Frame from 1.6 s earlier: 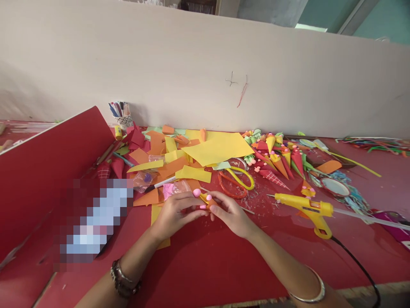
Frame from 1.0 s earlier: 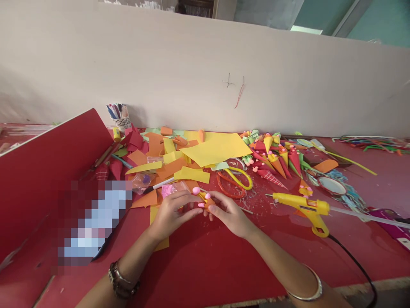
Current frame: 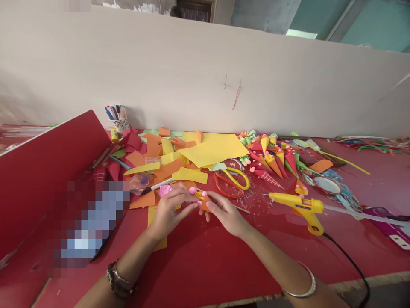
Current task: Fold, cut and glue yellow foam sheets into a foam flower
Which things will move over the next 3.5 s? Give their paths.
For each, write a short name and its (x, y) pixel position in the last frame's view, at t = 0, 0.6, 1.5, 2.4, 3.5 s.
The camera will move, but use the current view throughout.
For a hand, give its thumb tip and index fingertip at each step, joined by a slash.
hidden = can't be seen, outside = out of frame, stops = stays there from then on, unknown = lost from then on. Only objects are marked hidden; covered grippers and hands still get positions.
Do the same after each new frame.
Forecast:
orange foam cone with pink balls: (204, 201) (206, 200) (195, 198) (208, 193) (198, 199)
small clear bag of pink balls: (167, 191) (167, 191) (167, 191) hidden (172, 182)
left hand: (196, 205)/(199, 204) (195, 206)/(202, 193) (202, 204)/(200, 194) (184, 193)/(183, 179) (176, 186)/(172, 169)
right hand: (207, 201)/(199, 197) (211, 195)/(198, 201) (202, 210)/(197, 198) (209, 202)/(210, 204) (206, 204)/(206, 197)

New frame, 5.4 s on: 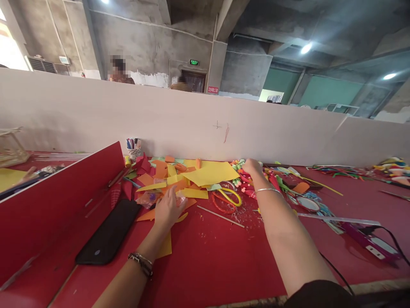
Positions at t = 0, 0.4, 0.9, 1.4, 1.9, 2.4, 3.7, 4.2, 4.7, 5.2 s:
large yellow foam sheet: (210, 174) (210, 174) (210, 174) (210, 174) (210, 174) (212, 174) (221, 256) (221, 259) (231, 252) (221, 250)
small yellow foam rectangle: (164, 244) (164, 244) (164, 244) (180, 264) (180, 249) (180, 248) (186, 284) stops
small clear bag of pink balls: (181, 201) (173, 198) (162, 193) (167, 213) stops
left hand: (184, 199)/(177, 187) (181, 195)/(173, 182) (165, 191)/(163, 179) (187, 248)/(194, 242) (176, 242)/(182, 226) (178, 255)/(181, 221) (204, 291)/(197, 295) (210, 296)/(202, 304) (229, 282)/(228, 285) (223, 282)/(218, 252)

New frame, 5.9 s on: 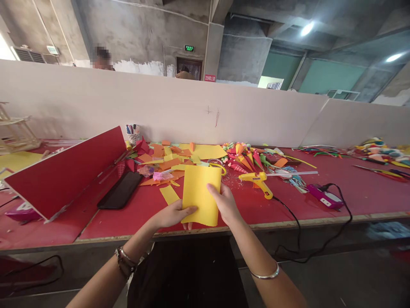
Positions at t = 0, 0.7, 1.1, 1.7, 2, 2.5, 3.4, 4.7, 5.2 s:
large yellow foam sheet: (201, 195) (199, 192) (199, 193) (197, 192) (195, 193) (191, 206) (195, 215) (196, 208) (183, 206)
left hand: (199, 208)/(195, 219) (198, 203)/(195, 214) (197, 205)/(195, 210) (194, 199)/(191, 212) (192, 201)/(189, 213) (187, 192)/(189, 191) (189, 192)/(183, 196) (184, 189)/(170, 197) (172, 189)/(157, 196)

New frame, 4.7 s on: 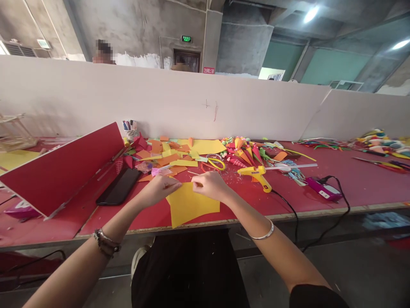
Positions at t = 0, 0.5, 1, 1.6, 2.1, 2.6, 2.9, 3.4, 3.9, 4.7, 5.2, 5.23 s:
large yellow foam sheet: (192, 203) (179, 201) (186, 205) (194, 202) (199, 208) (183, 201) (189, 198) (195, 196) (190, 189) (188, 191) (186, 167) (192, 166)
left hand: (181, 184)/(167, 193) (169, 185)/(154, 192) (178, 185)/(176, 190) (174, 186)/(171, 190) (185, 186)/(174, 197) (171, 183)/(159, 194) (175, 186)/(175, 189) (159, 182)/(158, 189) (182, 192)/(180, 203) (179, 189)/(182, 185) (172, 171)/(169, 152) (172, 169)/(171, 152)
right hand: (197, 184)/(197, 188) (217, 176)/(214, 180) (185, 186)/(188, 191) (200, 183)/(202, 189) (195, 185)/(196, 190) (213, 176)/(212, 180) (192, 185)/(194, 189) (201, 178)/(206, 185) (192, 198)/(197, 180) (198, 182)/(196, 183) (213, 172)/(205, 168) (210, 176)/(202, 173)

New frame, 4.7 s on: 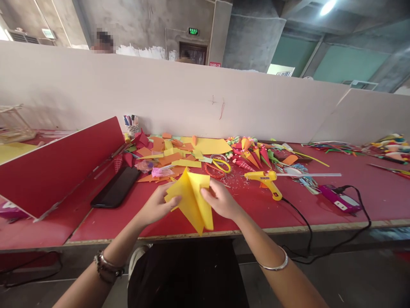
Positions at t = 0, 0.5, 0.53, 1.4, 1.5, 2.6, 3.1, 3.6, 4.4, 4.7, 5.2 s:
large yellow foam sheet: (192, 198) (191, 171) (197, 173) (193, 221) (193, 221) (193, 195) stops
left hand: (181, 196)/(184, 190) (174, 175)/(171, 154) (174, 173)/(174, 153) (171, 216)/(181, 213) (171, 216)/(182, 213) (177, 213)/(195, 206) (183, 234)/(192, 209) (174, 231)/(183, 208) (206, 242)/(207, 210) (203, 242)/(203, 209) (175, 235)/(178, 209)
right hand: (203, 189)/(201, 190) (221, 180)/(213, 175) (219, 185)/(209, 181) (212, 218)/(203, 212) (211, 217)/(203, 211) (208, 207)/(210, 210) (206, 205)/(210, 211) (205, 205)/(211, 210) (205, 201)/(210, 208) (205, 202)/(211, 208) (205, 201)/(212, 204)

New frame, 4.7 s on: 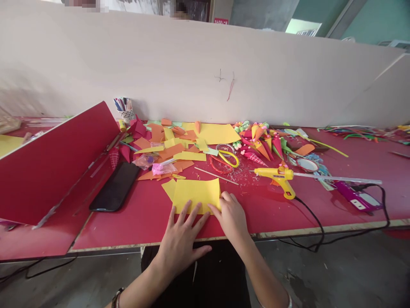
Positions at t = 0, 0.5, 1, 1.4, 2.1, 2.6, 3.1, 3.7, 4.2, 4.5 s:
large yellow foam sheet: (197, 195) (197, 196) (198, 196) (198, 197) (195, 198) (195, 189) (207, 198) (204, 213) (185, 213) (199, 207)
left hand: (210, 247)/(210, 212) (180, 241)/(183, 212) (177, 243)/(178, 214) (174, 241)/(178, 213) (173, 228)/(176, 214) (193, 199)/(192, 197) (161, 175)/(164, 177) (192, 196)/(179, 206) (164, 195)/(159, 205) (180, 207)/(175, 212)
right hand: (211, 203)/(217, 208) (212, 203)/(219, 205) (179, 237)/(179, 215) (207, 226)/(203, 215) (216, 221)/(219, 220) (204, 196)/(205, 199) (215, 181)/(215, 187) (200, 190)/(198, 196) (233, 179)/(231, 186) (217, 186)/(213, 191)

